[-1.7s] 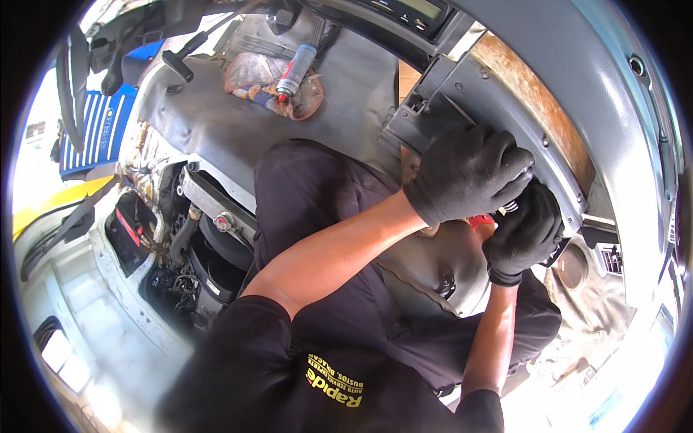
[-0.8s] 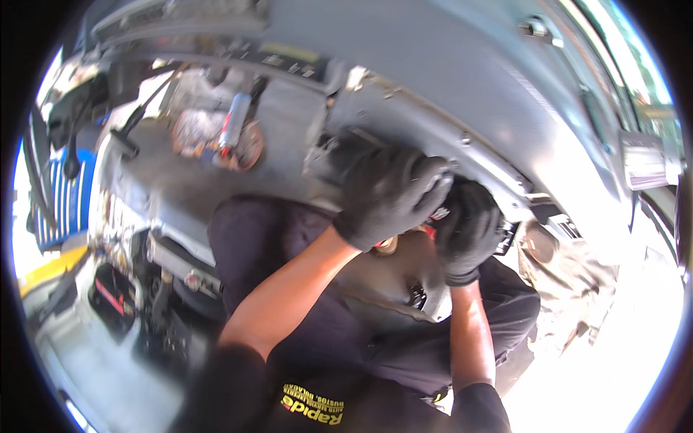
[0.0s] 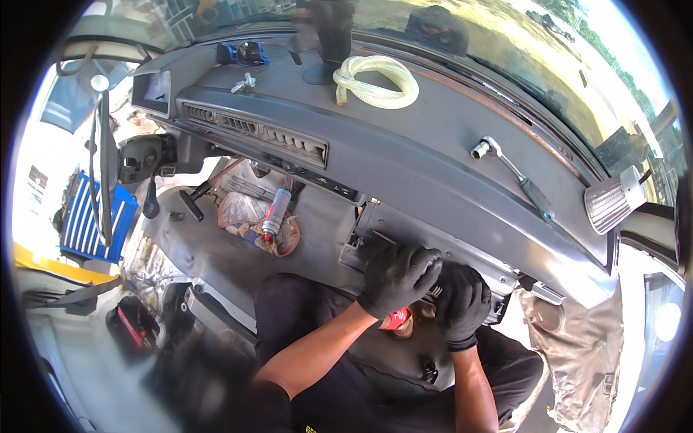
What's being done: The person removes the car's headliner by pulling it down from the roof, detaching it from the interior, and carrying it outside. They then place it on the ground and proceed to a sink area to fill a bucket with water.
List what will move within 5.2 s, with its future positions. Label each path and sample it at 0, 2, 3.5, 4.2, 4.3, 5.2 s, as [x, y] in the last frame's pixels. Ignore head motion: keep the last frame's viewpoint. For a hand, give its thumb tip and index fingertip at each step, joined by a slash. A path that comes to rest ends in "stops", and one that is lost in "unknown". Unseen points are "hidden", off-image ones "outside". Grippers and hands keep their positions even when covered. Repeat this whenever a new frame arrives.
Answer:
blue and black handled screwdriver: hidden [515, 319] [511, 399] outside outside outside
grey glove box lid: [428, 258] [454, 237] hidden hidden hidden hidden
left hand: [435, 262]/[433, 257] [403, 209]/[410, 202] [501, 366]/[494, 367] [525, 413]/[515, 413] [524, 420]/[513, 421] outside
right hand: [452, 286]/[458, 272] [519, 312]/[509, 308] outside outside outside outside

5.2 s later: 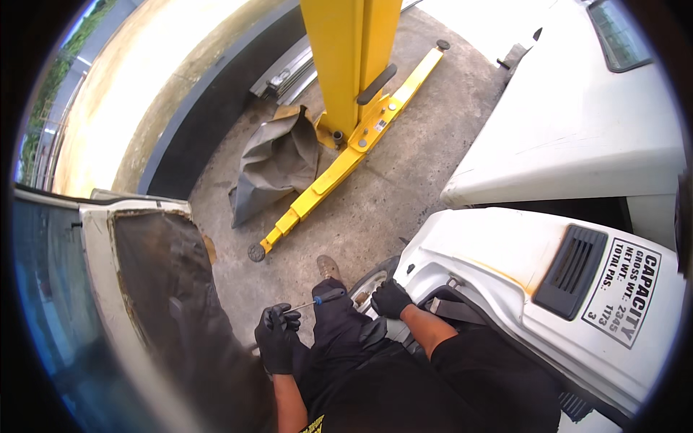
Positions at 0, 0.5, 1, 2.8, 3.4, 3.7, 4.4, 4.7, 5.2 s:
blue and black handled screwdriver: [316, 300] [331, 251] [373, 277] [401, 335] [429, 388] [455, 365] stops
grey vinyl liner with tan backing: [278, 162] [278, 162] [278, 162] [302, 177] [356, 269] [363, 420] stops
left hand: [274, 306]/[288, 308] [311, 226]/[317, 235] [287, 199]/[288, 204] [226, 150]/[232, 142] [346, 199]/[354, 193] [416, 362]/[448, 363] [404, 412]/[411, 407] [430, 417]/[428, 417] [436, 356]/[441, 364]
right hand: [376, 300]/[381, 298] [370, 250]/[364, 246] [360, 273]/[362, 277] [388, 335]/[407, 332] [430, 394]/[433, 400] [416, 371]/[416, 355] [428, 413]/[430, 404] outside/[432, 427] [408, 388]/[436, 391]

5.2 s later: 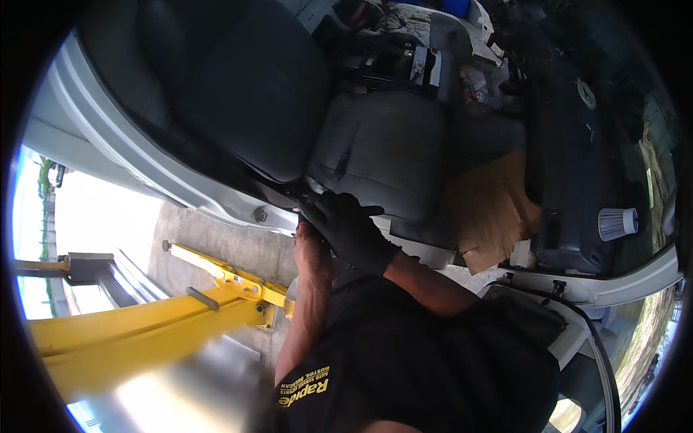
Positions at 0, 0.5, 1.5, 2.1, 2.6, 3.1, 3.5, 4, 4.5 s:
grey vinyl liner with tan backing: [292, 298] [292, 298] [292, 298] [292, 298] [292, 298] [292, 298] [292, 298] [270, 307] [195, 315]
left hand: [293, 217]/[308, 200] [307, 226]/[314, 220] [309, 217]/[313, 207] [309, 224]/[311, 212] [264, 221]/[271, 214] [336, 254]/[344, 243] [291, 331]/[291, 330] [314, 365]/[317, 364] [273, 344]/[275, 341]
right hand: [322, 229]/[306, 207] [318, 218]/[310, 180] [333, 257]/[318, 239] [359, 247]/[340, 230] [340, 254]/[329, 217] [392, 133]/[394, 113] [308, 265]/[304, 258] [320, 269]/[312, 265] [250, 260]/[250, 257]

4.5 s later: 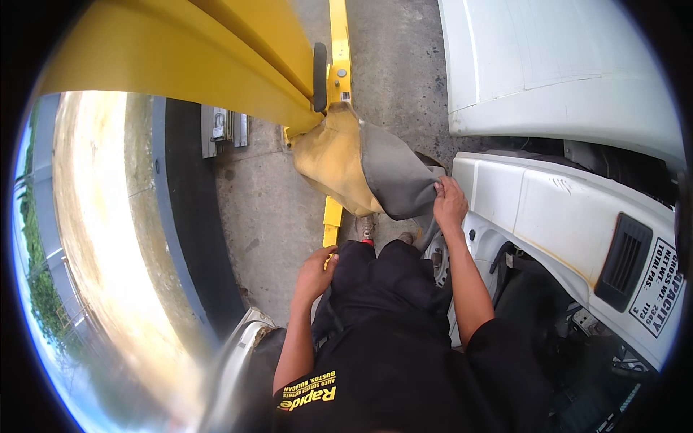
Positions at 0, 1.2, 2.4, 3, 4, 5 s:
grey vinyl liner with tan backing: [366, 168] outside outside hidden hidden hidden
left hand: [336, 256]/[334, 248] outside unknown

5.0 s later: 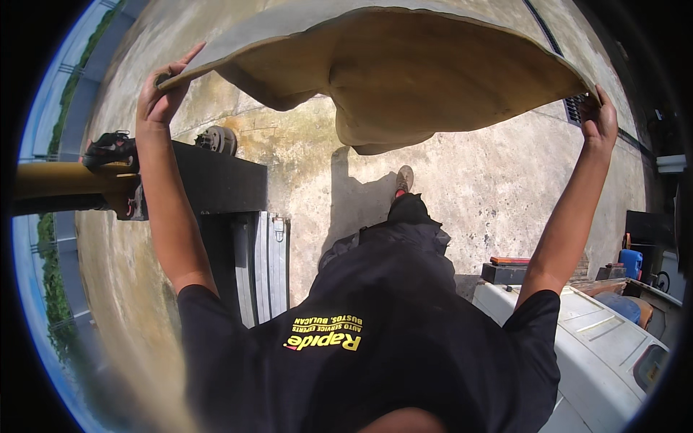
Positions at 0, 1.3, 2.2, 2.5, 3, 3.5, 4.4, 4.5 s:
grey vinyl liner with tan backing: [390, 76] outside outside outside outside outside hidden hidden
left hand: [189, 67]/[211, 46] outside outside outside outside outside outside outside
right hand: [598, 85]/[591, 84] outside outside outside outside outside unknown

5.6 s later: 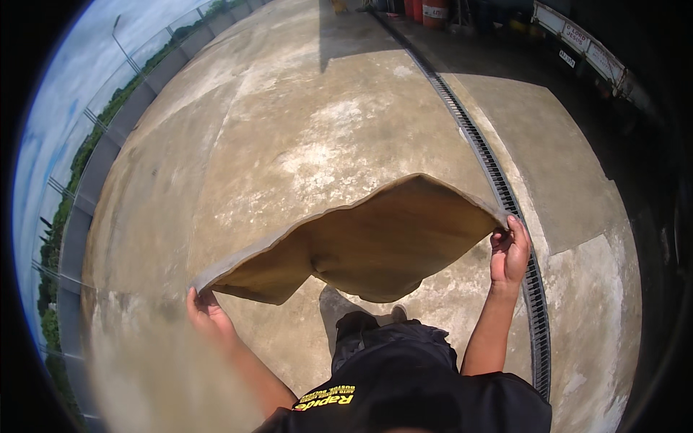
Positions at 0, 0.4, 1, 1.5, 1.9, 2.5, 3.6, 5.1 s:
grey vinyl liner with tan backing: [363, 240] [343, 122] [364, 58] [352, 27] [347, 16] [356, 4] outside outside
left hand: [194, 293]/[197, 288] [218, 191]/[219, 193] [287, 61]/[288, 62] [278, 56]/[279, 58] [296, 30]/[296, 31] [317, 7]/[317, 8] outside outside
right hand: [512, 217]/[511, 218] [439, 91]/[439, 91] [470, 72]/[468, 72] [403, 14]/[402, 15] [401, 8]/[401, 9] [406, 3]/[405, 4] outside outside

